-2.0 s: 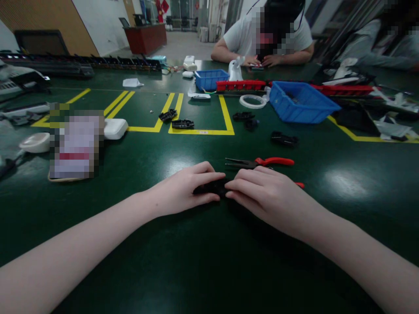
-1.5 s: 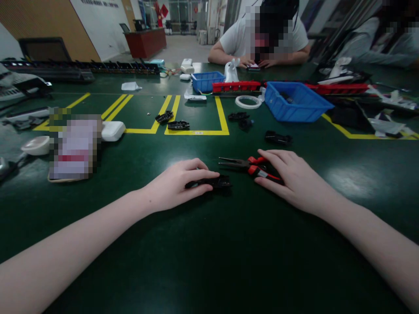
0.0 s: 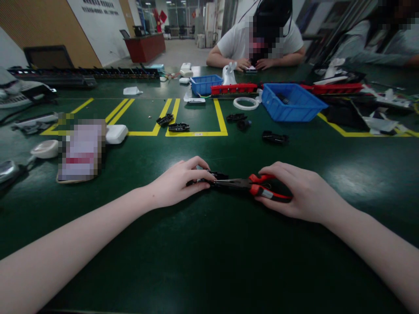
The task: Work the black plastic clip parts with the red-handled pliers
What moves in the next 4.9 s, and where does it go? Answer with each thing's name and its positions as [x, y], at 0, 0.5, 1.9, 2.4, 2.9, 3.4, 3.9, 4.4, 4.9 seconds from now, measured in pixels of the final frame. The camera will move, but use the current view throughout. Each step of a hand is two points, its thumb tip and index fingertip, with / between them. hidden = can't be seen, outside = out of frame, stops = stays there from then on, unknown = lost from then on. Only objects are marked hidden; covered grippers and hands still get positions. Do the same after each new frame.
black plastic clip part: [211, 178] [213, 176] [226, 180] [208, 181] [223, 178] [214, 179] [213, 176] [215, 176] [213, 179]
left hand: [206, 186]/[215, 183] [206, 183]/[217, 180] [217, 188]/[219, 179] [211, 193]/[224, 174] [228, 192]/[233, 172] [222, 190]/[224, 174] [222, 188]/[225, 173] stops

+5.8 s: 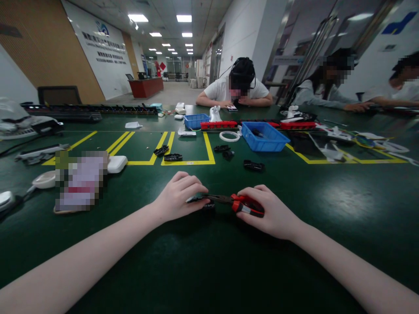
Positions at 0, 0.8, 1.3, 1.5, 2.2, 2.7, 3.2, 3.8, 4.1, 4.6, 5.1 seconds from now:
left hand: [207, 199]/[207, 192] [204, 204]/[211, 196] [203, 216]/[210, 196] [201, 214]/[209, 198] [202, 215]/[208, 201] [202, 215]/[208, 199] [202, 212]/[211, 200] [201, 213]/[210, 201] [200, 214]/[210, 199] [199, 204]/[209, 194] [204, 208]/[215, 198]
right hand: [238, 213]/[236, 200] [239, 212]/[238, 201] [240, 215]/[238, 200] [240, 214]/[238, 199] [240, 216]/[236, 201] [241, 217]/[235, 202] [242, 216]/[237, 201] [241, 215]/[237, 201] [243, 214]/[239, 200] [246, 216]/[239, 201] [249, 217]/[238, 203]

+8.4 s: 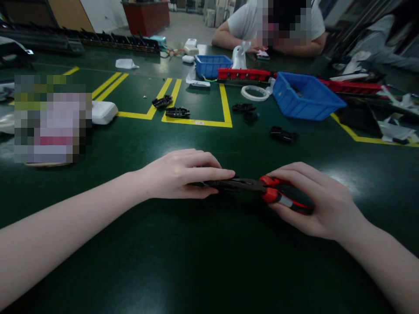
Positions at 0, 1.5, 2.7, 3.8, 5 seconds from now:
black plastic clip part: [215, 185] [219, 186] [224, 187] [210, 174] [209, 172]
left hand: [212, 187]/[233, 175] [209, 187]/[228, 177] [213, 187]/[233, 178] [215, 182]/[219, 182] [213, 183]/[220, 178]
right hand: [272, 201]/[268, 179] [266, 199]/[263, 181] [273, 199]/[268, 175] [264, 192]/[266, 170] [262, 194]/[262, 174]

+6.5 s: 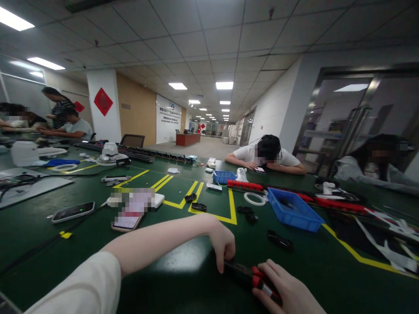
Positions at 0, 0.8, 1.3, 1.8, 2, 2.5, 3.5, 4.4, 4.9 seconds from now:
black plastic clip part: [228, 265] [216, 261] [215, 259] [214, 257] [215, 259] stops
left hand: [218, 277]/[221, 264] [221, 272]/[221, 265] [219, 270]/[222, 267] [218, 268]/[221, 265] [219, 271]/[222, 267] stops
right hand: [257, 286]/[252, 271] [256, 279]/[253, 271] [263, 275]/[256, 266] [260, 276]/[255, 265] [263, 278]/[256, 265] [253, 290]/[254, 268] [256, 288]/[255, 264] [255, 285]/[251, 264] [263, 276]/[258, 266]

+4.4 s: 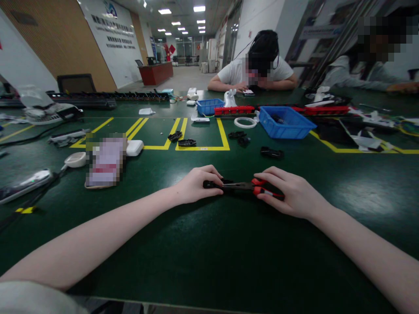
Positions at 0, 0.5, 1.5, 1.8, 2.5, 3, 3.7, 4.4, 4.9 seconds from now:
right hand: [259, 193]/[254, 178] [267, 184]/[260, 178] [274, 183]/[266, 177] [269, 184]/[261, 177] [271, 183]/[260, 179] [270, 182]/[260, 180] [267, 182]/[258, 181] [257, 192]/[256, 184] [254, 197]/[255, 182]

